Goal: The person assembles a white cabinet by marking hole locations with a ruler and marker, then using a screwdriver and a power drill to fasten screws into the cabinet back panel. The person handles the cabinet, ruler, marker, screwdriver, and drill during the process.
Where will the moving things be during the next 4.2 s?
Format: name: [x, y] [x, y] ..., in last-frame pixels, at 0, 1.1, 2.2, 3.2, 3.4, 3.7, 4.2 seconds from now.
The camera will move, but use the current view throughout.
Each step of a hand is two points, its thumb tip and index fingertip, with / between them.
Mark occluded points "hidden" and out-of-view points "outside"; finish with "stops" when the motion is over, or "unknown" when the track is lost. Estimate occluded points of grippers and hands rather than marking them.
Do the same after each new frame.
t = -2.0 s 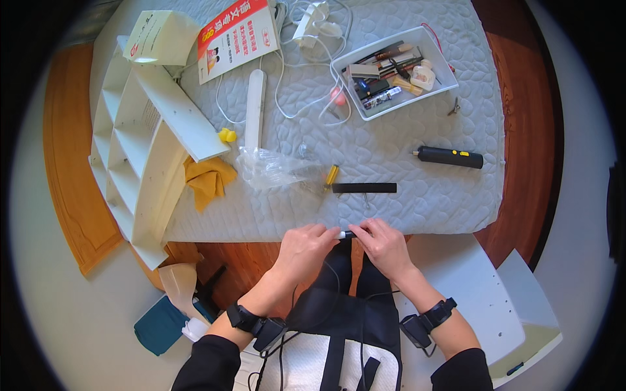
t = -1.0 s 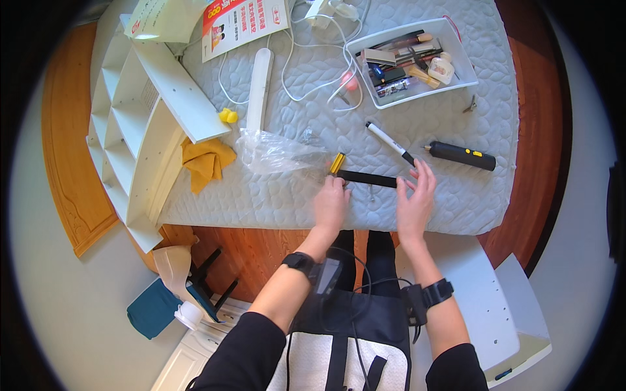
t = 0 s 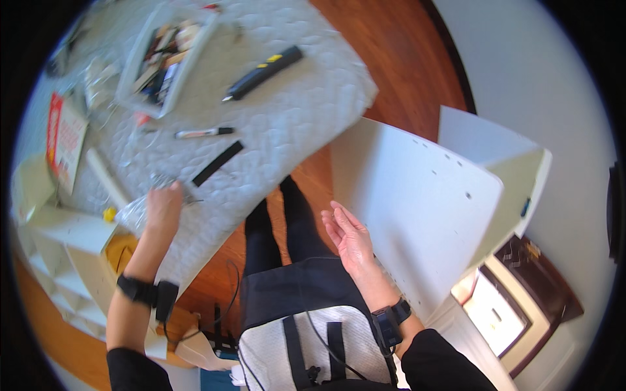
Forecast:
yellow-handled screwdriver: [182, 200] [457, 238] [457, 232] [452, 222] stops
left hand: [180, 195]/[180, 190] [448, 240]/[450, 232] [443, 242]/[451, 232] [439, 241]/[445, 228] [444, 238]/[444, 230] [439, 244]/[446, 232] [442, 237]/[445, 229]
right hand: [341, 212]/[334, 206] [501, 255]/[499, 248] [486, 238]/[480, 228] [479, 243]/[473, 233] [479, 243]/[474, 232] [480, 245]/[475, 233] [483, 240]/[478, 227]

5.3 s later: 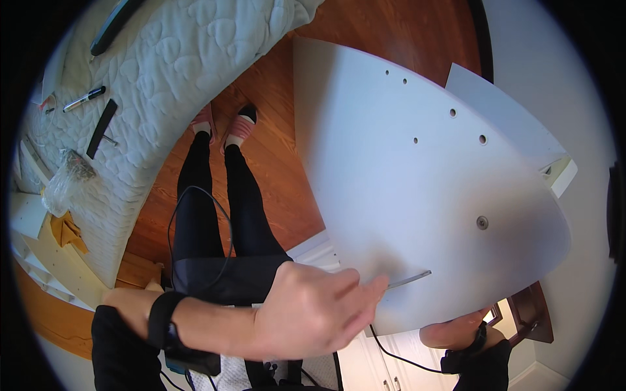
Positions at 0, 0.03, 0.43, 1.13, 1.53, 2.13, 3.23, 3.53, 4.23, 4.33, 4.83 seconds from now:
yellow-handled screwdriver: [374, 290] [368, 294] [385, 301] [379, 299] [370, 306] [374, 311] [424, 302] [448, 298] [405, 281] [393, 287] [381, 296]
left hand: [364, 290]/[382, 274] [365, 290]/[380, 275] [372, 304]/[378, 287] [376, 302]/[384, 291] [379, 303]/[382, 289] [383, 304]/[380, 302] [410, 299]/[412, 290] [429, 295]/[428, 294] [406, 291]/[398, 285] [391, 296]/[392, 278] [391, 302]/[391, 291]
right hand: [458, 297]/[467, 268] [457, 296]/[464, 268] [459, 297]/[467, 270] [469, 313]/[469, 276] [461, 303]/[462, 277] [461, 303]/[457, 280] [496, 311]/[495, 271] [505, 299]/[513, 261] [463, 299]/[473, 273] [458, 298]/[478, 275] [464, 297]/[481, 267]

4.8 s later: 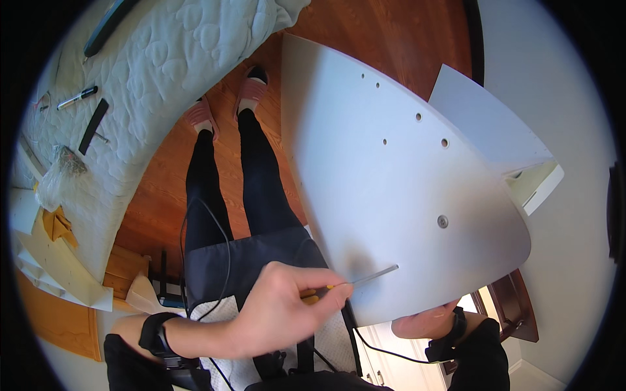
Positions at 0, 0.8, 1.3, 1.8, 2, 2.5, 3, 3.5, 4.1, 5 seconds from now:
yellow-handled screwdriver: [335, 289] [348, 288] [352, 285] [355, 283] [347, 272] [121, 187] [87, 175] stops
black cordless drill with yellow buttons: [109, 22] [109, 22] [109, 22] [109, 22] [109, 22] [109, 22] [109, 22] [109, 22] [109, 22] outside
small metal screw: hidden hidden hidden hidden hidden hidden hidden [365, 260] [416, 272] [427, 260]
left hand: [346, 296]/[347, 286] [337, 301]/[341, 287] [334, 301]/[336, 291] [339, 310]/[336, 301] [333, 302]/[333, 312] [67, 238]/[71, 228] [37, 184]/[32, 180] [80, 58]/[85, 54] [88, 57]/[95, 56] unknown
right hand: [424, 297]/[443, 269] [421, 298]/[431, 271] [418, 301]/[429, 273] [418, 307]/[430, 277] [415, 305]/[434, 277] outside [269, 345]/[266, 322] [361, 273]/[356, 252] [412, 279]/[406, 262] [413, 299]/[414, 280]

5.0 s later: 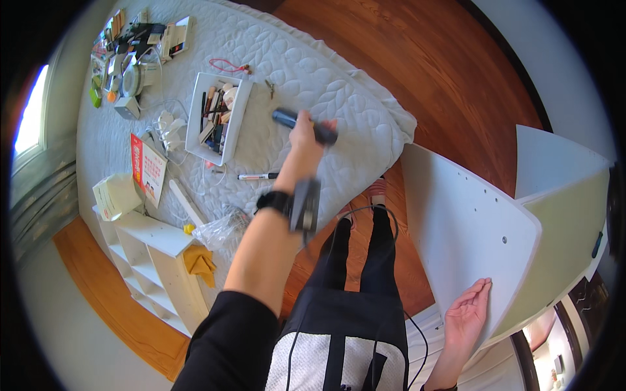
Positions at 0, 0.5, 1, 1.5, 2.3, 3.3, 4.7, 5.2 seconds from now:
black cordless drill with yellow buttons: [305, 126] [440, 283] [438, 285] [412, 308] outside outside [456, 314] [458, 309]
small metal screw: [492, 267] [494, 262] [487, 280] [469, 287] hidden outside [499, 290] [499, 285]
left hand: [311, 116]/[316, 122] [440, 301]/[431, 276] [439, 308]/[430, 281] [412, 335]/[404, 307] outside outside [455, 336]/[449, 317] [456, 331]/[451, 311]
right hand: [488, 289]/[487, 279] [495, 273]/[492, 262] [488, 282]/[480, 273] [468, 292]/[460, 286] unknown

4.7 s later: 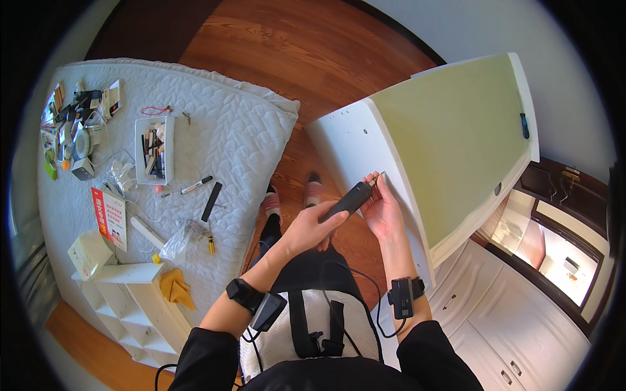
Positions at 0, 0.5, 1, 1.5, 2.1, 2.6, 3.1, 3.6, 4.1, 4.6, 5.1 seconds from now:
black cordless drill with yellow buttons: [346, 203] [347, 199] [344, 196] [348, 196] [352, 189] stops
left hand: [347, 214]/[344, 210] [346, 210]/[344, 206] [334, 209]/[339, 193] [341, 208]/[341, 196] [347, 204]/[344, 188] [347, 205]/[340, 195] [349, 200]/[344, 186] [346, 204]/[342, 185] stops
right hand: [382, 176]/[375, 174] [382, 173]/[375, 171] [381, 171]/[375, 170] [382, 172]/[377, 170] [384, 173]/[377, 169] [376, 188]/[370, 184] [421, 185]/[417, 176] [390, 173]/[393, 159] stops

